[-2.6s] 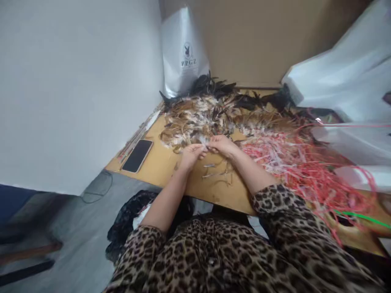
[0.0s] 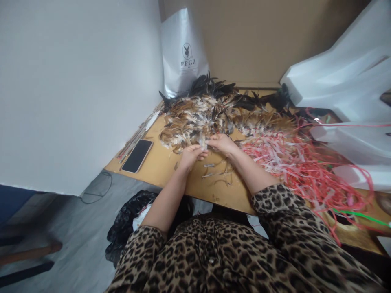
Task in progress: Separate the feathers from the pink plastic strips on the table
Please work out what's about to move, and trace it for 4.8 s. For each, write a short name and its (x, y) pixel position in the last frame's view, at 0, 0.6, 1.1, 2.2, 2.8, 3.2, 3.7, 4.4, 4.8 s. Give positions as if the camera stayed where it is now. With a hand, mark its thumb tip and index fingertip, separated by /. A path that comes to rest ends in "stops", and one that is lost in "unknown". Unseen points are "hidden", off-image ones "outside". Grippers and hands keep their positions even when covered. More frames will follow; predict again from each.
slender brown and white feather: (210, 165) (210, 165) (210, 165) (210, 165) (210, 165) (210, 165) (210, 165) (210, 154) (208, 151)
right hand: (204, 142)/(214, 144) (207, 143)/(206, 140) (203, 143)/(206, 143) (202, 143)/(206, 145) (202, 144)/(204, 144) (201, 149)/(202, 146) (211, 155)/(211, 156) stops

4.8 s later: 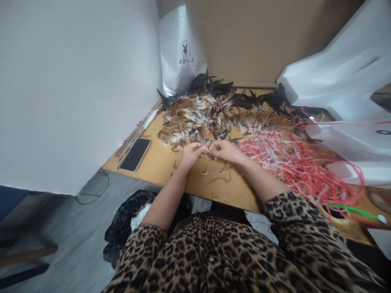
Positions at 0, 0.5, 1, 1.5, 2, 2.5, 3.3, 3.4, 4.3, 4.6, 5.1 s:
slender brown and white feather: (206, 173) (206, 173) (206, 173) (206, 173) (207, 160) (212, 144) (209, 142) (209, 142) hidden hidden hidden
left hand: (206, 147)/(205, 149) (208, 149)/(206, 150) (211, 154)/(208, 153) (199, 143)/(198, 144) (200, 144)/(202, 145) (202, 146)/(203, 145) (201, 147)/(202, 147) (202, 147)/(202, 147) (204, 146)/(203, 148) (206, 148)/(206, 148) (202, 145)/(202, 146)
right hand: (210, 154)/(210, 153) (212, 150)/(211, 152) (213, 151)/(213, 153) (217, 164)/(217, 165) (218, 161)/(217, 162) (220, 146)/(220, 148) (218, 141)/(215, 141) (218, 141)/(215, 141) (206, 144)/(209, 146) (206, 144)/(208, 146) (211, 142)/(210, 142)

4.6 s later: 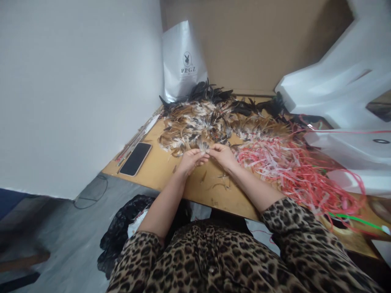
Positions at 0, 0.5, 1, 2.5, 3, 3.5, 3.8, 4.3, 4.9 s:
small bunch of brown and white feathers: (202, 146) (202, 144) (195, 145) (195, 145) (196, 146) (195, 145) (193, 145) (194, 144) (197, 146)
left hand: (205, 153)/(206, 153) (202, 151)/(202, 151) (195, 146)/(195, 147) (199, 150)/(199, 150) (199, 151)/(200, 151) (201, 151)/(201, 152) (196, 149)/(197, 150) (197, 148)/(197, 149) (204, 154)/(204, 154)
right hand: (206, 150)/(208, 152) (210, 148)/(210, 147) (214, 147)/(214, 150) (198, 147)/(200, 147) (199, 148)/(203, 148) (198, 149)/(201, 149) (200, 155)/(200, 150) (204, 151)/(205, 152) (205, 151)/(206, 152)

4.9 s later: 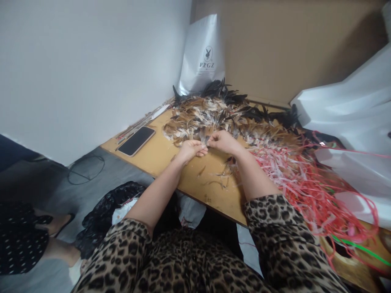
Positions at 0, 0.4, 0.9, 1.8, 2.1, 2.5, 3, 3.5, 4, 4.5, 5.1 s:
small bunch of brown and white feathers: (202, 138) (201, 137) (200, 136) (196, 134) (197, 134) (193, 131) (194, 132) (193, 132) (193, 132) (195, 134) (197, 134)
left hand: (207, 146)/(206, 148) (204, 143)/(204, 145) (205, 143)/(206, 144) (199, 139)/(200, 139) (200, 139)/(201, 140) (195, 136)/(197, 137) (197, 138)/(198, 138) (197, 138)/(198, 137) (196, 138)/(198, 137) (199, 139)/(201, 139) (202, 140)/(203, 142)
right hand: (209, 144)/(209, 146) (211, 134)/(211, 134) (201, 137)/(206, 142) (199, 142)/(199, 133) (199, 142)/(200, 134) (221, 134)/(221, 136) (218, 135)/(215, 134) (215, 135)/(212, 133) (211, 133)/(213, 135) (200, 136)/(203, 137) (201, 136)/(203, 138)

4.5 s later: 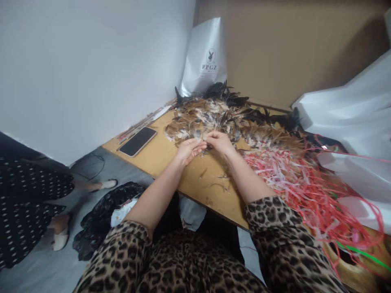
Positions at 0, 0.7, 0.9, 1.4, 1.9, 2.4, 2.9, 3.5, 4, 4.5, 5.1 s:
right hand: (203, 138)/(205, 138) (203, 138)/(205, 139) (212, 132)/(213, 133) (207, 138)/(208, 139) (212, 135)/(210, 135) (207, 140)/(205, 140) (206, 136)/(210, 143) (204, 138)/(207, 139) (209, 133)/(212, 136) (209, 137)/(209, 133) (207, 139)/(208, 139)

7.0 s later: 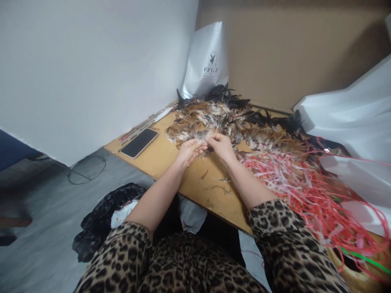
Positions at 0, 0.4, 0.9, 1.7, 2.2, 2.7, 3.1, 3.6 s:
right hand: (205, 138)/(208, 141) (204, 140)/(207, 141) (205, 140)/(208, 143) (202, 147)/(202, 143) (202, 146)/(203, 142) (225, 136)/(223, 135) (221, 139)/(219, 138) (219, 149)/(217, 149)

